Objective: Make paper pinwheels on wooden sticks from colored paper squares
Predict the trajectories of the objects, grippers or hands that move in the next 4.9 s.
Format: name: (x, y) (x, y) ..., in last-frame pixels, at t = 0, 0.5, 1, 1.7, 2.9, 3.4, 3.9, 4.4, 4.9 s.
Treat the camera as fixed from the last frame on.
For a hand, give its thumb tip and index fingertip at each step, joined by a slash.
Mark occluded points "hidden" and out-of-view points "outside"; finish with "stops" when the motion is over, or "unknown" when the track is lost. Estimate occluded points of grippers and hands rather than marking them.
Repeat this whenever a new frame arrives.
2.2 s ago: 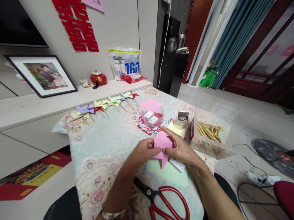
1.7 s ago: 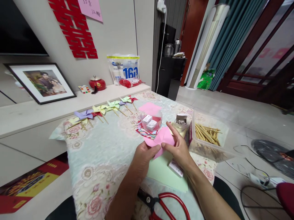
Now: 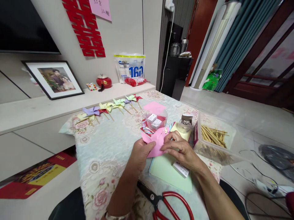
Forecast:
pink paper pinwheel: (157, 142) (158, 144) (159, 145) (159, 146) (164, 156) (164, 157) (165, 154) (165, 142) (164, 142)
left hand: (159, 143)/(157, 140) (161, 144)/(160, 143) (162, 146)/(160, 147) (163, 146)/(160, 147) (166, 158)/(164, 157) (163, 159)/(164, 158) (166, 154)/(166, 150) (169, 146)/(170, 139) (168, 144)/(169, 139)
right hand: (164, 150)/(159, 151) (163, 149)/(164, 152) (164, 148)/(165, 152) (165, 148)/(166, 152) (169, 152)/(166, 127) (170, 158)/(160, 134) (170, 155)/(161, 131) (167, 143)/(171, 123) (165, 143)/(168, 125)

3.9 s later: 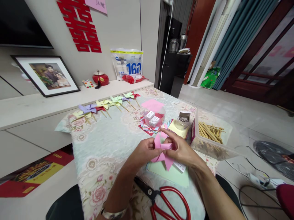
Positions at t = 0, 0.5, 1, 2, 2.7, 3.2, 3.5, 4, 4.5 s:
pink paper pinwheel: (163, 150) (163, 139) (162, 139) (157, 141) (156, 141) (155, 142) (156, 142) (156, 144) (155, 144)
left hand: (164, 151)/(163, 147) (166, 143)/(167, 136) (165, 141)/(167, 136) (159, 140)/(159, 137) (157, 140)/(157, 137) (158, 141)/(157, 140) (158, 142)/(157, 140) (158, 143)/(157, 143) (159, 145)/(157, 145)
right hand: (167, 152)/(159, 128) (164, 139)/(169, 120) (162, 140)/(166, 122) (166, 139)/(163, 129) (165, 145)/(159, 143) (163, 148)/(159, 146) (161, 147)/(160, 148) (161, 146)/(163, 150) (163, 147)/(163, 150)

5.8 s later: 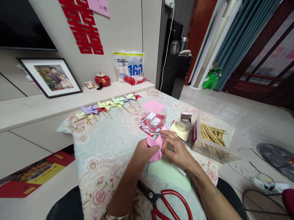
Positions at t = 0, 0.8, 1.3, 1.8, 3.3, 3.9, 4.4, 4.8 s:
left hand: (160, 147)/(158, 148) (164, 148)/(164, 146) (163, 149)/(163, 145) (160, 144)/(159, 145) (160, 146)/(157, 148) stops
right hand: (163, 149)/(164, 152) (162, 147)/(164, 125) (163, 148)/(165, 125) (175, 132)/(173, 132) (183, 123)/(183, 119) (182, 123)/(183, 120) (183, 122)/(184, 119) (185, 117)/(185, 120)

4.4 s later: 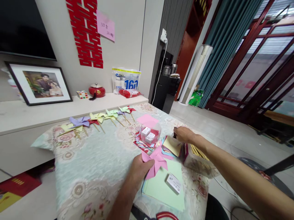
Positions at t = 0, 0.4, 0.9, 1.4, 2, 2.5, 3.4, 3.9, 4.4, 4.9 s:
pink paper pinwheel: (156, 160) (155, 160) (150, 155) (153, 156) (154, 157) (155, 158) (156, 157) stops
left hand: (155, 162)/(152, 164) (155, 160)/(152, 162) (152, 155)/(150, 157) (155, 157)/(152, 159) (157, 157)/(154, 159) (158, 157)/(153, 159) stops
right hand: (175, 138)/(176, 134) (178, 133)/(177, 136) (160, 154)/(161, 160) (160, 157)/(158, 162) (160, 156)/(159, 160) (160, 155)/(160, 160) (160, 156)/(161, 160) (160, 156)/(161, 160) (160, 156)/(162, 144) (159, 156)/(160, 144)

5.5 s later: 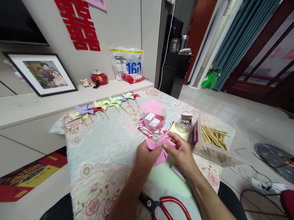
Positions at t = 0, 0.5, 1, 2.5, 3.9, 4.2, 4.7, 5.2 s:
pink paper pinwheel: (161, 145) (161, 147) (161, 149) hidden hidden (182, 135) (189, 157) (195, 176)
thin wooden stick: hidden hidden hidden hidden (230, 112) (170, 132) (167, 143) (170, 144)
left hand: (163, 147)/(159, 147) (165, 146)/(163, 142) (166, 148)/(165, 146) unknown

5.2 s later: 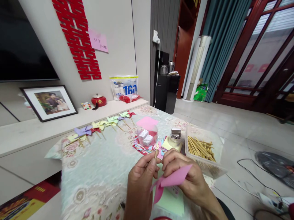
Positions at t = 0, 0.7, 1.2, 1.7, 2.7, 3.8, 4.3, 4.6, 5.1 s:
pink paper pinwheel: (169, 181) (173, 175) (174, 174) (175, 172) (176, 172) (174, 174) stops
thin wooden stick: (155, 158) (164, 161) (166, 161) (166, 161) (168, 164) (163, 166) (160, 168) (161, 168) (163, 169)
left hand: (158, 159)/(157, 154) (165, 163)/(165, 157) (167, 163)/(167, 159) (166, 162)/(166, 157) (168, 167)/(171, 161) (167, 169)/(167, 163) (167, 169)/(167, 166) stops
right hand: (167, 173)/(163, 181) (175, 166)/(170, 171) (177, 164)/(170, 170) (177, 163)/(172, 168) (178, 162)/(173, 168) (176, 166)/(171, 170) (175, 166)/(169, 170) (175, 166)/(169, 171) (174, 168)/(170, 172)

